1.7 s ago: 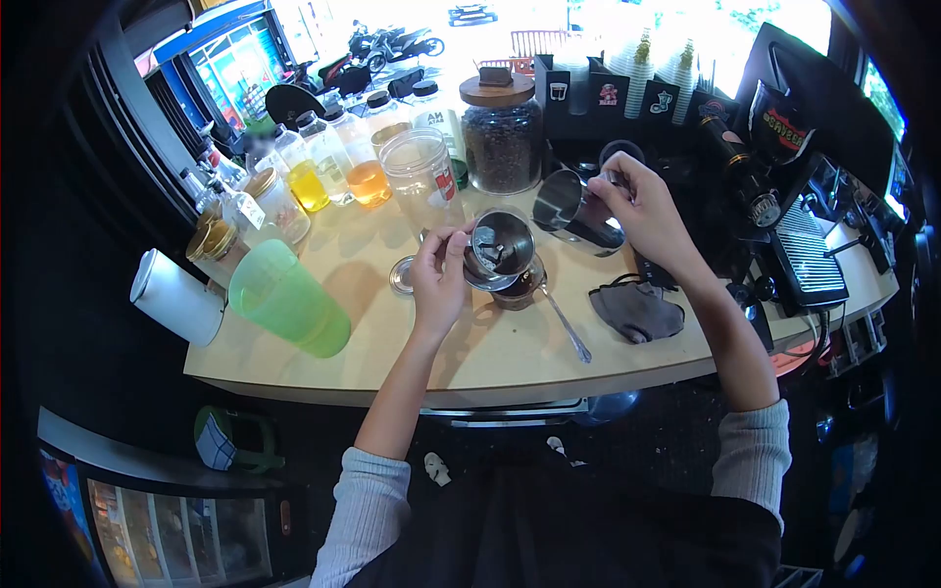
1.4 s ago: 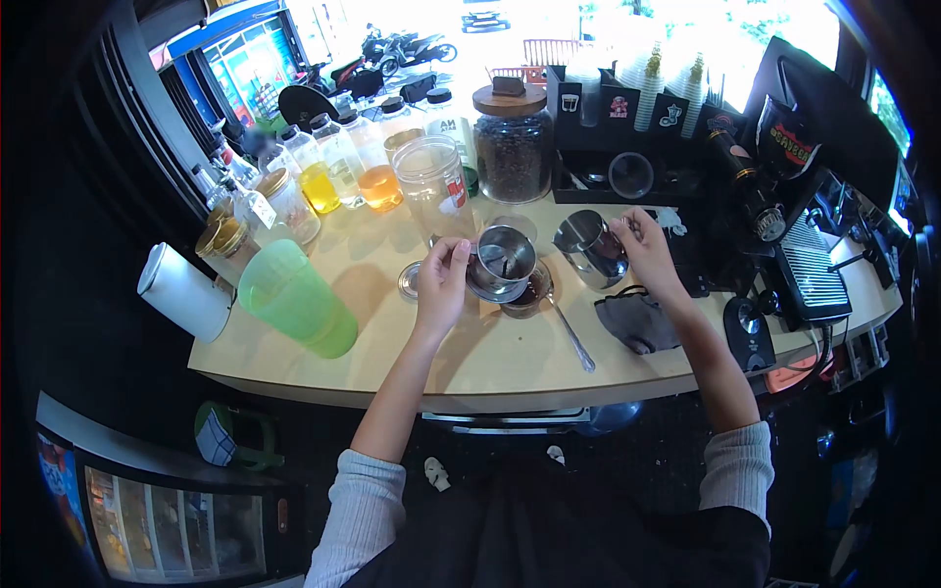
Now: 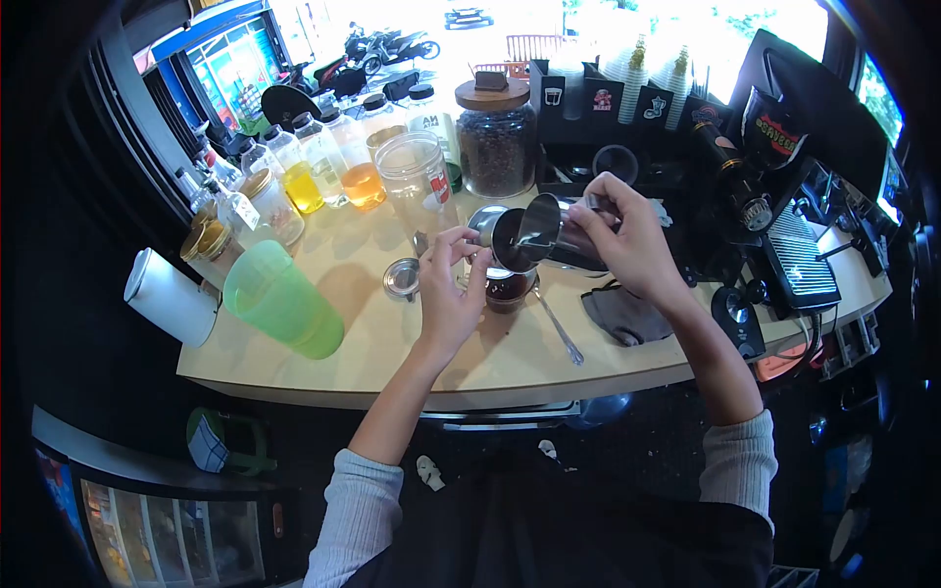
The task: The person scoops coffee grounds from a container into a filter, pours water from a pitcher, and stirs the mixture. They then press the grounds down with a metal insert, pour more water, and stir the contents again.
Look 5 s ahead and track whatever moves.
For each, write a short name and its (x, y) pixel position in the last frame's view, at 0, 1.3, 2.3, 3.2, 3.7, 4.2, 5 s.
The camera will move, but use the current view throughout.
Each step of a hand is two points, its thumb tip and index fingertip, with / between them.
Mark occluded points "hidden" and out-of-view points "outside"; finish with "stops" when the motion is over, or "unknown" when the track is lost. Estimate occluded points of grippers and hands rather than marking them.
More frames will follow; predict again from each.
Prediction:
stainless steel pitcher: (566, 234) (536, 236) (557, 218) (580, 248) stops
left hand: (486, 252)/(470, 234) (488, 257)/(474, 238) (476, 248)/(461, 234) (458, 224)/(446, 210) (451, 223)/(441, 210) (455, 221)/(444, 209) (457, 258)/(440, 246)
right hand: (572, 211)/(587, 212) (540, 222)/(560, 209) (558, 204)/(580, 196) (600, 221)/(606, 234) (612, 231)/(614, 239) (568, 299)/(571, 292) (560, 303)/(566, 299)

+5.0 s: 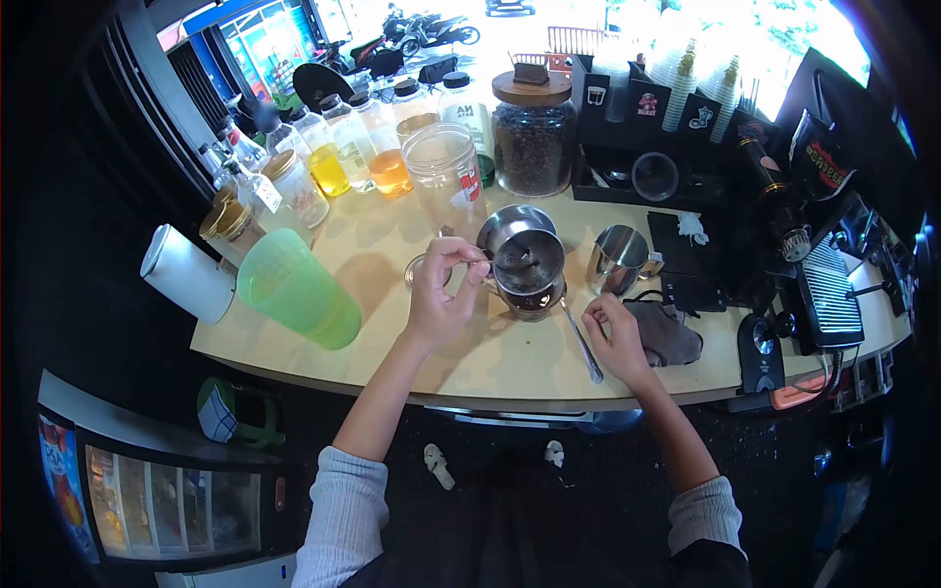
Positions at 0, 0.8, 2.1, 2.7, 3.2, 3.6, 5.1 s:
steel drip coffee filter: (522, 251) (522, 247) (530, 263) (531, 275) stops
clear plastic container with red label: (447, 181) (447, 181) (447, 181) (447, 181) (447, 188) (447, 190) (443, 251)
left hand: (483, 265)/(466, 251) (477, 229)/(466, 219) (490, 247)/(480, 241) (491, 259)/(482, 253) (470, 227)/(417, 200) (484, 229)/(427, 194) (480, 253)/(407, 207)

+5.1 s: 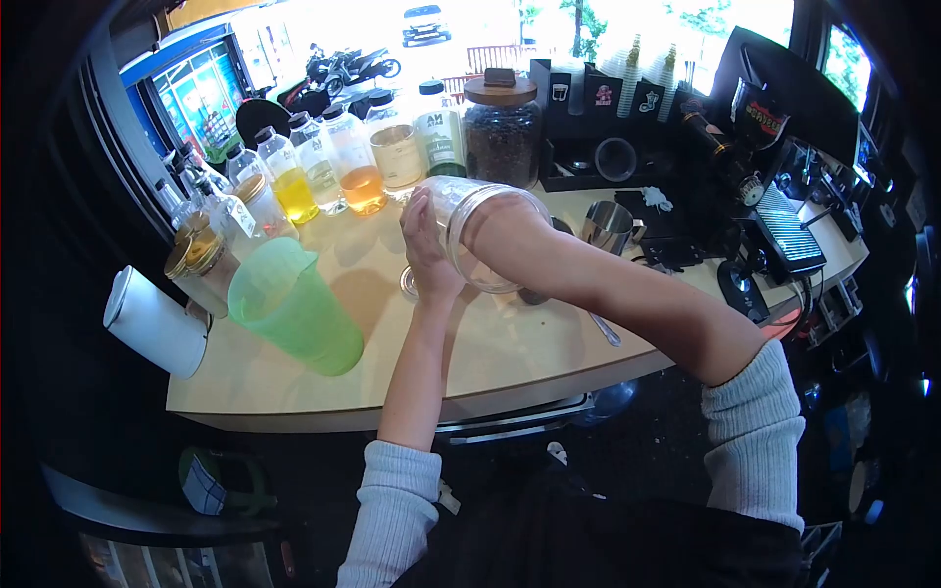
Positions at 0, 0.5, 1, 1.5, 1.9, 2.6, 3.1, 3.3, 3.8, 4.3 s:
clear plastic container with red label: (470, 229) (466, 219) (474, 205) (473, 204) (466, 199) (454, 193) (453, 193) (453, 192) (454, 190) (462, 189)
white plastic spoon: hidden hidden (513, 221) (511, 219) (530, 186) (580, 229) (588, 226) (583, 240) (582, 234) (530, 160)
left hand: (492, 236)/(420, 196) (485, 233)/(425, 195) (483, 236)/(427, 191) stops
right hand: (485, 246)/(472, 230) (505, 242)/(493, 235) (553, 206)/(542, 207) (573, 212)/(557, 213) (601, 185)/(594, 186) (633, 231)/(625, 230) (640, 234)/(632, 230) (633, 247)/(626, 241) (633, 241)/(626, 234) (604, 163)/(593, 154)

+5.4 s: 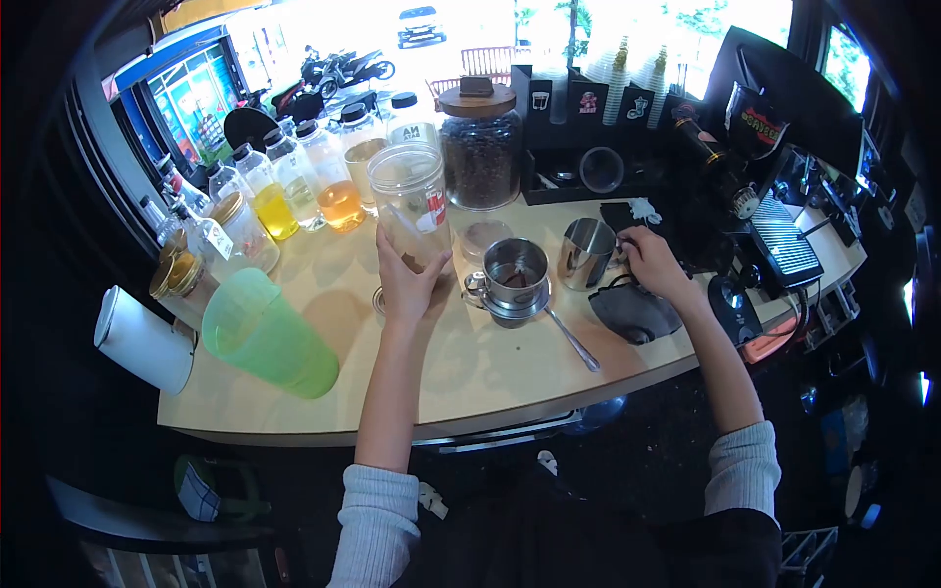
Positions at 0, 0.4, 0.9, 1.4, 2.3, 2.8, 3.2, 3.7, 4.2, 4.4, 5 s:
stainless steel pitcher: (587, 253) (587, 251) (583, 216) (559, 213) (565, 217) (554, 205) (568, 209) (539, 217) (547, 211) (567, 210) (561, 245)
left hand: (450, 255)/(380, 222) (422, 245)/(371, 227) (473, 265)/(463, 270) (470, 273)/(458, 282) (478, 274)/(464, 283) unknown
right hand: (626, 245)/(621, 239) (610, 247)/(610, 254) (608, 195)/(613, 201) (569, 196)/(580, 188) (573, 203)/(586, 190) (561, 190)/(576, 179) (578, 188)/(593, 184) (547, 198)/(561, 189) (552, 197)/(568, 184) (575, 193)/(591, 184) (589, 219)/(587, 227)

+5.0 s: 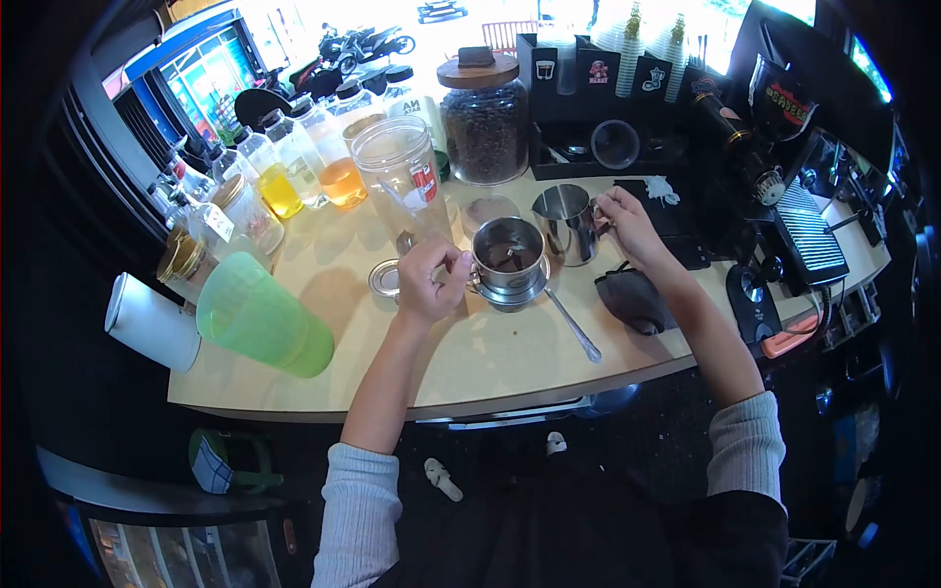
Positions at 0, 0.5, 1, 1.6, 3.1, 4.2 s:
steel drip coffee filter: (509, 260) (509, 260) (509, 259) (499, 243) (500, 226) (503, 223)
long metal spoon: (572, 323) (572, 323) (573, 315) (574, 315) (530, 244) (544, 241)
left hand: (467, 253)/(456, 265) (466, 250)/(454, 262) (467, 254)/(465, 264) (447, 236)/(462, 247) (458, 243)/(469, 250) (452, 231)/(466, 237)
right hand: (597, 197)/(595, 205) (585, 285)/(594, 279) (573, 317)/(583, 310) (566, 322)/(580, 314) (545, 277)/(536, 246) (579, 294)/(556, 271)

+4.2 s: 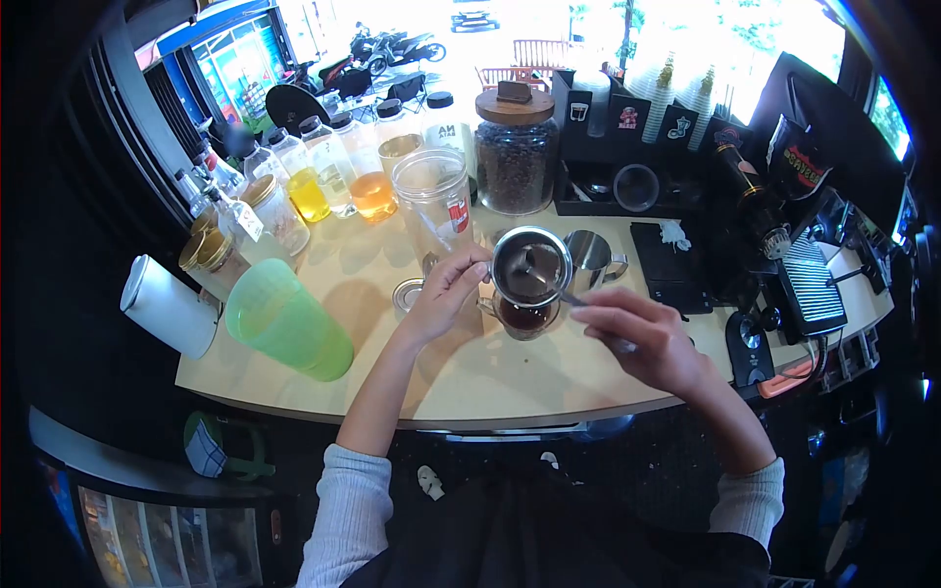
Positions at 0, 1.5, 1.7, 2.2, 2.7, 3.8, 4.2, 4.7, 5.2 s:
long metal spoon: (569, 298) (607, 267) (597, 266) (591, 271) (587, 283) (575, 290) (576, 301) (568, 306) (571, 307)
left hand: (482, 267)/(494, 273) (498, 273)/(501, 273) (495, 272)/(499, 274) (489, 270)/(495, 275) (486, 266)/(495, 269) (493, 269)/(492, 272) (494, 271)/(491, 273) (499, 277)/(494, 277) (516, 291)/(509, 286)
right hand: (591, 339)/(574, 319) (627, 252)/(615, 266) (619, 249)/(609, 265) (609, 261)/(598, 271) (596, 306)/(580, 282) (596, 329)/(578, 296) (598, 338)/(577, 305) (589, 342)/(573, 308) (583, 335)/(570, 303)

